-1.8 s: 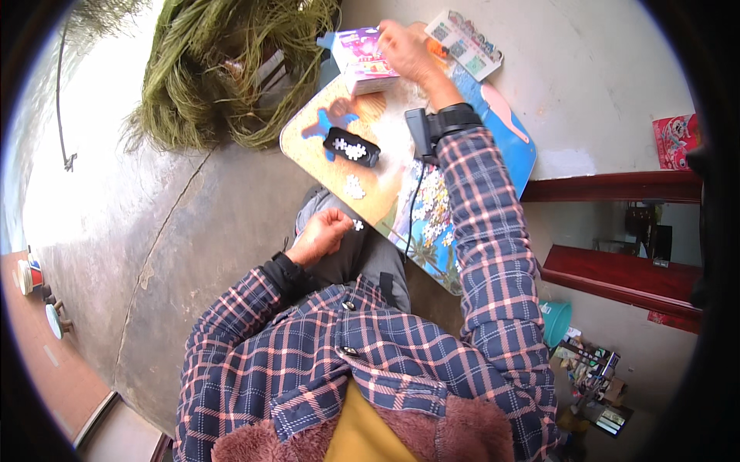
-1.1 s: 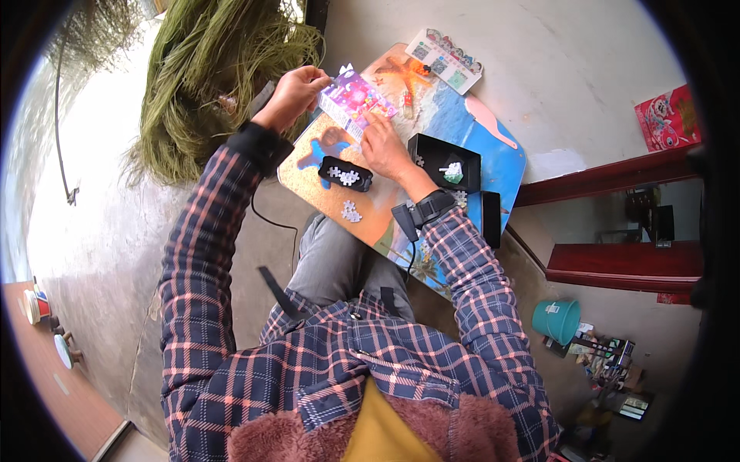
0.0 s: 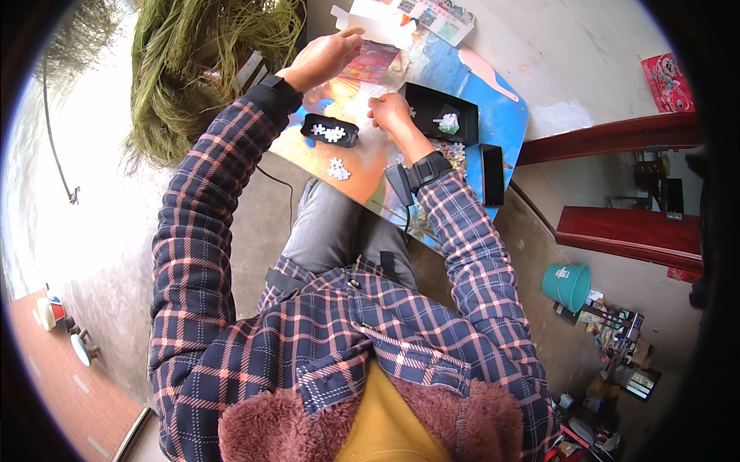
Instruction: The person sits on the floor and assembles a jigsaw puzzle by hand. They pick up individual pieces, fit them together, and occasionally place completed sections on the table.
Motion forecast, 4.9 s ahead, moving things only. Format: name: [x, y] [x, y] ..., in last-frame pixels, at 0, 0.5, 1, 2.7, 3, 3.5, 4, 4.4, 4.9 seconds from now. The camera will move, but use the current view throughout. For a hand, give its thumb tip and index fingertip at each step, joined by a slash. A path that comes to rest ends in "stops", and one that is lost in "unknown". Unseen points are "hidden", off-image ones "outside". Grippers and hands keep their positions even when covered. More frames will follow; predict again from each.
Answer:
pink and purple puzzle box: [370, 51] [363, 67] stops
handful of white puzzle pieces: hidden [333, 122] [341, 181] [334, 204] [329, 206] [322, 209] [339, 211] [363, 218] hidden
white puzzle piece: [371, 105] [367, 118] [355, 181] [360, 141] [353, 132] [411, 191] [453, 238] [450, 228] [446, 211]
left hand: [357, 50]/[354, 46] [323, 119]/[324, 127] [343, 179]/[345, 185] [329, 203]/[337, 200] [328, 204]/[334, 203] [320, 204]/[326, 204] [340, 204]/[345, 207] [366, 209]/[370, 211] [360, 211]/[364, 214]
right hand: [371, 102]/[369, 114] [369, 112]/[367, 120] [365, 176]/[360, 180] [369, 139]/[368, 147] [361, 128]/[362, 138] [430, 153]/[429, 161] [458, 240]/[456, 244] [443, 223]/[440, 224] [377, 207]/[373, 210]

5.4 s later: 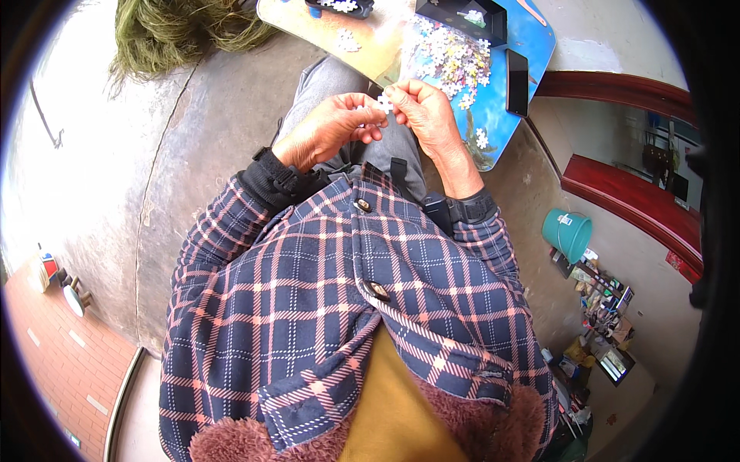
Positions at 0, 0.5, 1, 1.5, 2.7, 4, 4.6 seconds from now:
white puzzle piece: [385, 104] [377, 97] [375, 97] [387, 36] [372, 76] hidden hidden
left hand: [381, 110]/[383, 115] [369, 100]/[373, 104] [368, 98]/[367, 103] [346, 101]/[356, 96] [366, 82]/[369, 85] [278, 138]/[269, 153] [336, 164]/[304, 157]
right hand: [392, 90]/[387, 95] [384, 99]/[382, 104] [385, 94]/[380, 98] [391, 31]/[394, 40] [386, 79]/[382, 82] [355, 185]/[358, 190] [362, 187]/[367, 187]

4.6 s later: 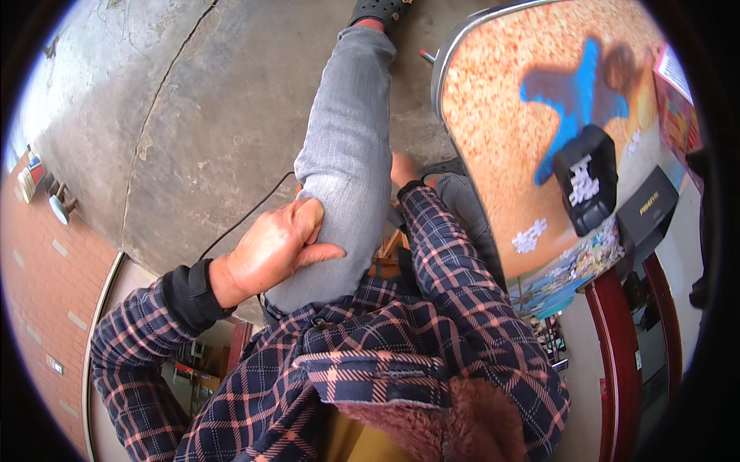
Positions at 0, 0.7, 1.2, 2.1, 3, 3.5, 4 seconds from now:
left hand: [338, 258]/[303, 232] [316, 269]/[283, 247] [319, 274]/[287, 254] [320, 275]/[286, 253] [320, 272]/[286, 248] [317, 258]/[283, 230] [319, 156]/[289, 145]
right hand: [386, 161]/[391, 161] [391, 162]/[403, 165] [389, 155]/[393, 160] [387, 150]/[390, 153] [385, 154]/[388, 157] [384, 136]/[386, 140] [383, 97]/[388, 95]

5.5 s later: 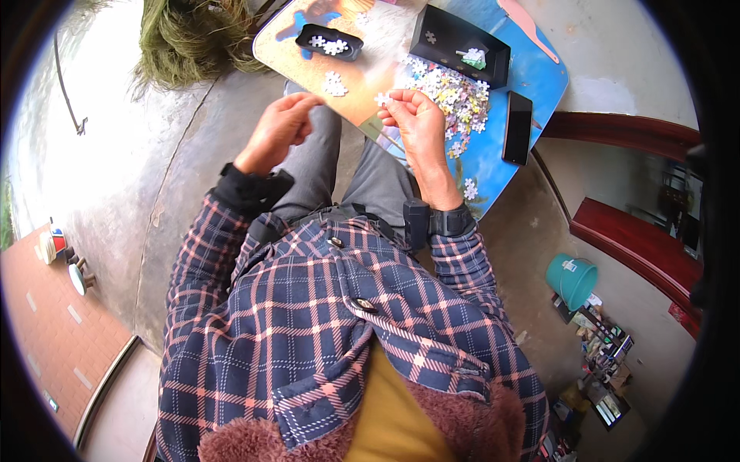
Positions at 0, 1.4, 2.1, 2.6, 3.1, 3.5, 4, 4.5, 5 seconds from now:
handful of white puzzle pieces: hidden hidden hidden hidden [334, 95] [314, 93] [292, 126] [294, 130] [300, 135]
left hand: [310, 104]/[319, 110] [255, 242]/[252, 260] [270, 182]/[254, 194] [242, 82]/[249, 96] [313, 55]/[366, 68] [294, 63]/[339, 64] [291, 100]/[321, 107] [294, 103]/[323, 111] [303, 112]/[330, 119]
right hand: [387, 100]/[387, 98] [391, 76]/[388, 73] [444, 153]/[440, 148] [406, 137]/[401, 132] [351, 108]/[358, 90] [318, 102]/[323, 87] [344, 103]/[347, 92] [348, 102]/[350, 92] [342, 96]/[346, 86]

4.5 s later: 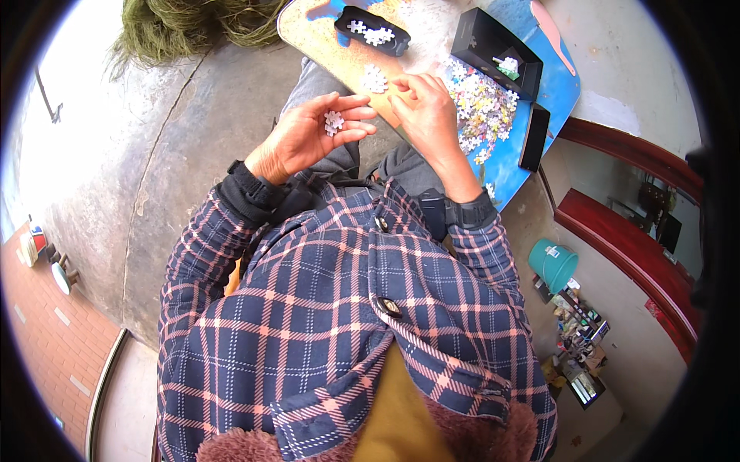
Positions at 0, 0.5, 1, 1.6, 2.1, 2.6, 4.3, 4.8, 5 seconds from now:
left hand: [337, 91]/[367, 103] [346, 103]/[374, 112] [348, 98]/[376, 109] [343, 76]/[379, 89] [340, 84]/[372, 95] [345, 88]/[376, 98] [345, 94]/[374, 103] stops
right hand: [396, 95]/[399, 85] [385, 86]/[390, 75] [427, 51]/[438, 40] outside outside outside [464, 23]/[462, 20] [461, 31]/[458, 26] [460, 33]/[458, 29]

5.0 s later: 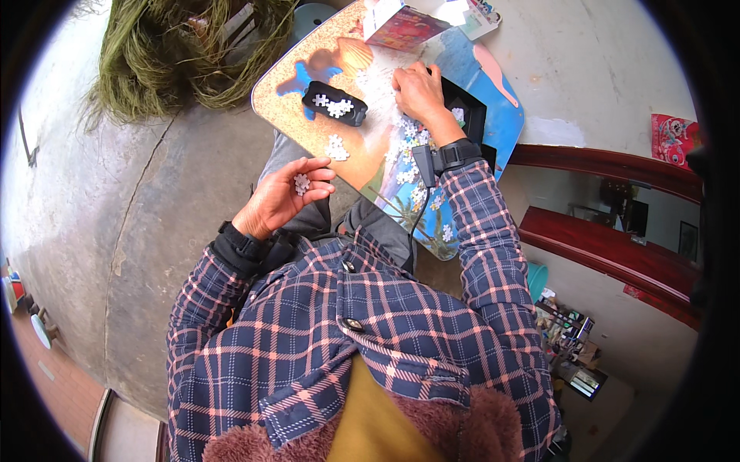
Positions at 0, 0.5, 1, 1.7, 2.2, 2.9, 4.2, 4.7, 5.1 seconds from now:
handful of white puzzle pieces: [302, 184] [300, 185] [303, 182] [333, 160] [333, 159] [330, 174] [322, 166] [325, 159] [319, 153]
white puzzle piece: hidden hidden [361, 80] hidden hidden [334, 166] [358, 146] [346, 127] [328, 137]
left hand: [305, 158]/[328, 163] [302, 159]/[326, 164] [304, 156]/[328, 161] [310, 125]/[359, 124] [314, 129]/[356, 126] [315, 137]/[353, 149] [321, 162]/[320, 169] [318, 160]/[317, 167] [312, 154]/[312, 160]
right hand: [401, 89]/[399, 86] [399, 91]/[395, 88] [372, 82]/[371, 78] [358, 167]/[362, 154] [338, 168]/[349, 158] [340, 172]/[337, 159] [362, 143]/[361, 149] [353, 122]/[352, 127] [336, 128]/[335, 133]

